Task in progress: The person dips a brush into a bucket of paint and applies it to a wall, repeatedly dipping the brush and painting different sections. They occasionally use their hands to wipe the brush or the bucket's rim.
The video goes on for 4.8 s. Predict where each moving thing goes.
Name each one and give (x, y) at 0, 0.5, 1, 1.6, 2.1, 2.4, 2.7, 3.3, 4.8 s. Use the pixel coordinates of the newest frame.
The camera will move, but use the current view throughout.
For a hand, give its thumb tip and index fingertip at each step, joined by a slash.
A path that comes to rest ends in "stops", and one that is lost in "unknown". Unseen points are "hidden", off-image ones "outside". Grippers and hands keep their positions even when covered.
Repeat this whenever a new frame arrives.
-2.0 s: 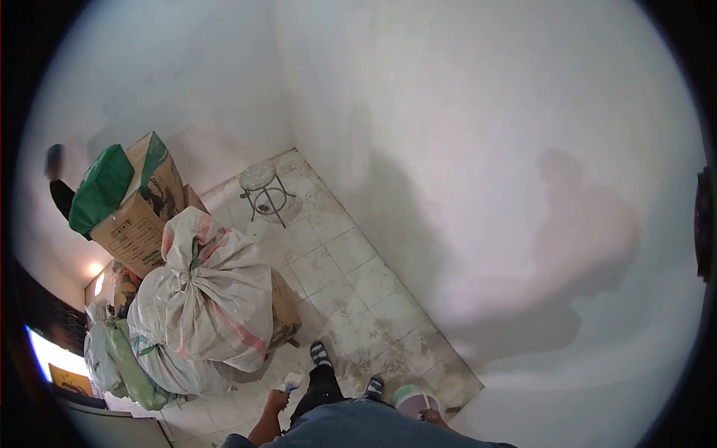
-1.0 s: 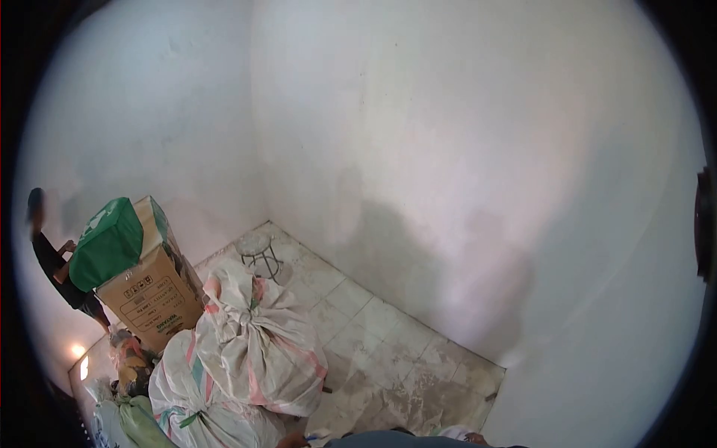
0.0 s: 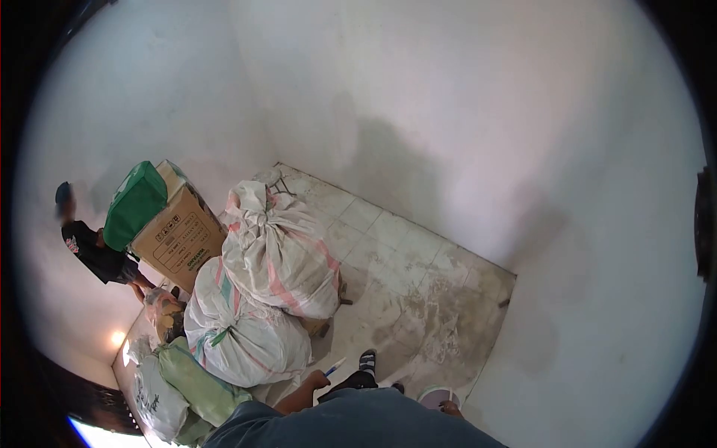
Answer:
blue-handled paintbrush: (332, 370) (323, 352) (346, 284) (363, 187) (363, 102) (358, 98) (354, 96) (347, 90) (352, 111)
white and green paint bucket: (439, 401) (440, 397) (425, 299) (409, 164) (370, 94) (354, 78) (353, 76) (357, 76) (376, 102)
left hand: (331, 384)/(322, 382) (326, 363)/(318, 366) (343, 292)/(336, 298) (359, 190)/(357, 196) (355, 103)/(356, 103) (352, 99)/(352, 99) (354, 108)/(357, 105) (340, 89)/(339, 91) (350, 113)/(350, 117)
right hand: (443, 401)/(441, 403) (443, 392)/(442, 393) (440, 294)/(439, 299) (412, 154)/(415, 158) (378, 83)/(378, 88) (359, 69)/(360, 74) (354, 68)/(354, 73) (358, 67)/(360, 73) (388, 92)/(392, 95)

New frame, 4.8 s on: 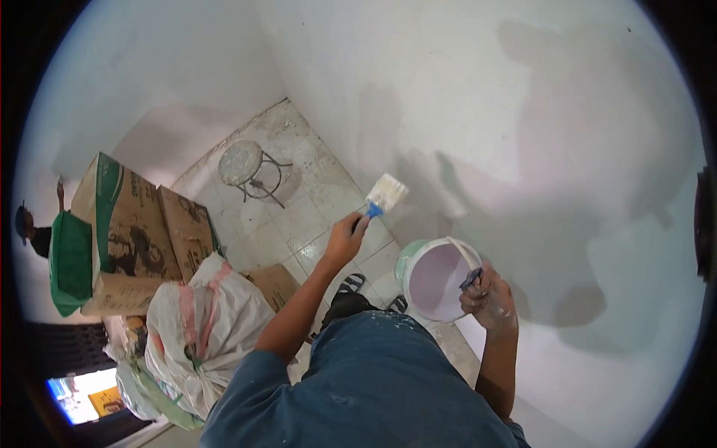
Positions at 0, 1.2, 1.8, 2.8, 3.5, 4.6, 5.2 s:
blue-handled paintbrush: (376, 206) (393, 141) (388, 121) (395, 178) (404, 168) (404, 150) (389, 133)
white and green paint bucket: (438, 279) (392, 308) (388, 313) (388, 310) (392, 319) stops
left hand: (367, 218)/(364, 223) (385, 145)/(379, 151) (380, 130)/(375, 138) (395, 180)/(391, 185) (396, 173)/(391, 176) (393, 157)/(392, 159) (380, 139)/(380, 141)
right hand: (489, 262)/(488, 290) (446, 327)/(431, 342) (436, 331)/(422, 346) (434, 331)/(422, 347) (437, 340)/(423, 355) stops

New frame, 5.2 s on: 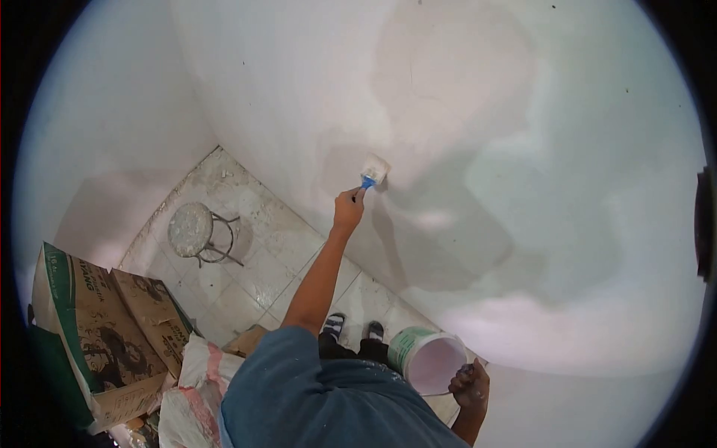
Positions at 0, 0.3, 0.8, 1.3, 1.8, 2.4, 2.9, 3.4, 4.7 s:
blue-handled paintbrush: (370, 180) (365, 162) (374, 211) (385, 239) (395, 233) (395, 222) (432, 179) (341, 342) (307, 358)
white and green paint bucket: (429, 361) (427, 363) (432, 369) (437, 375) (450, 382) (452, 393) (463, 405) (469, 420) (439, 376)
left hand: (362, 189)/(360, 190) (357, 165)/(347, 167) (370, 209)/(365, 211) (385, 239)/(380, 241) (392, 238)/(387, 237) (391, 233)/(387, 236) (430, 205)/(424, 205) (341, 347)/(336, 335) (301, 352)/(302, 358)

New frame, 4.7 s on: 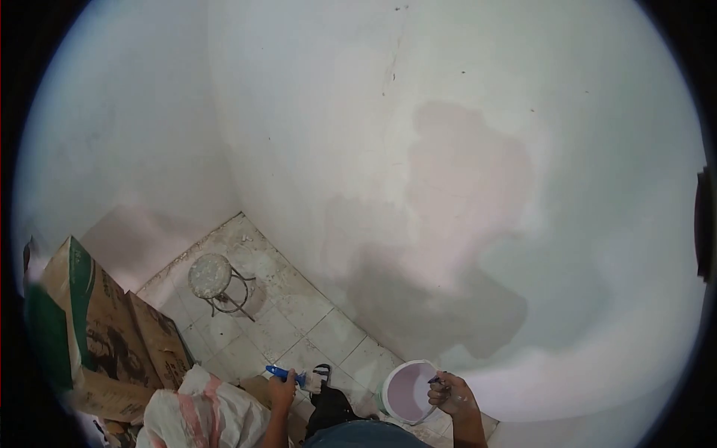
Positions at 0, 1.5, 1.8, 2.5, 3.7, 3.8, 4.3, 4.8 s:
blue-handled paintbrush: (298, 380) (351, 291) (355, 295) (347, 282) (406, 258) (399, 278) (404, 284) (415, 297)
white and green paint bucket: (412, 392) (344, 290) (348, 295) (361, 286) (465, 375) (471, 382) (483, 395) (470, 383)
left hand: (293, 373)/(293, 380) (353, 299)/(353, 295) (356, 301)/(358, 298) (340, 274)/(342, 272) (405, 259)/(399, 254) (404, 269)/(398, 265) (411, 276)/(408, 273) (423, 287)/(420, 285)
right hand: (440, 372)/(452, 385) (358, 258)/(361, 275) (361, 264)/(374, 281) (388, 260)/(402, 281) (493, 365)/(497, 376) (499, 371)/(503, 382) (514, 383)/(517, 392) (507, 371)/(509, 380)

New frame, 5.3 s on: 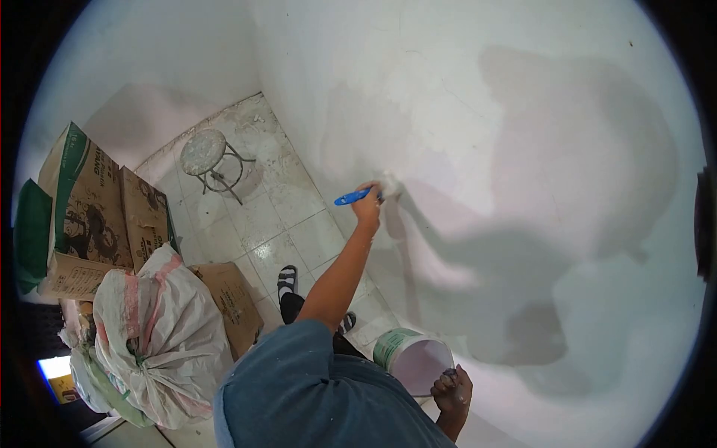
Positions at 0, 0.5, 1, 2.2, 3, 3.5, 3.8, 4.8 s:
blue-handled paintbrush: (371, 193) (369, 205) (365, 197) (444, 246) (389, 248) (390, 245) (427, 202) (431, 235)
white and green paint bucket: (414, 362) (418, 365) (416, 377) (405, 376) (419, 371) (447, 362) (446, 353) (436, 362)
left hand: (381, 180)/(378, 179) (381, 194)/(379, 190) (380, 185)/(378, 183) (448, 239)/(449, 237) (399, 238)/(398, 236) (397, 232)/(395, 230) (428, 200)/(426, 198) (432, 235)/(429, 231)
right hand: (460, 367)/(456, 380) (465, 372)/(460, 385) (460, 382)/(456, 395) (442, 386)/(441, 398) (455, 375)/(456, 383) (470, 361)/(473, 367) (468, 355)/(472, 362) (462, 364)/(465, 372)

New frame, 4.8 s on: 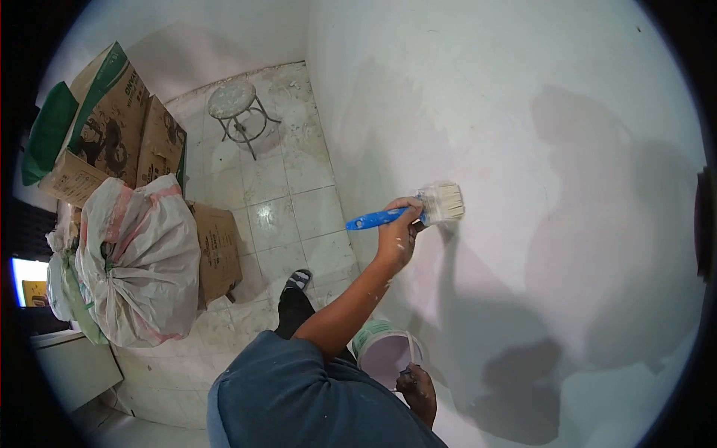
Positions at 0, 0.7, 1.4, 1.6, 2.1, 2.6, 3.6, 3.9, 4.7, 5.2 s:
blue-handled paintbrush: (412, 211) (367, 164) (387, 117) (378, 144) (391, 170) (398, 181) (368, 428) (382, 413) (339, 423) (310, 428)
white and green paint bucket: (387, 354) (390, 351) (365, 326) (351, 320) (339, 327) (357, 381) (398, 442) outside outside outside
left hand: (413, 211)/(412, 207) (381, 151)/(379, 149) (393, 114)/(393, 112) (386, 135)/(385, 135) (401, 166)/(398, 162) (401, 172)/(401, 167) (369, 427)/(363, 424) (382, 421)/(375, 414) (357, 423)/(361, 413) (294, 430)/(296, 420)
right hand: (413, 365)/(414, 375) (417, 361)/(418, 373) (394, 340)/(394, 352) (383, 335)/(383, 347) (367, 351)/(365, 363) (383, 397)/(382, 407) (429, 437)/(433, 443) outside outside outside

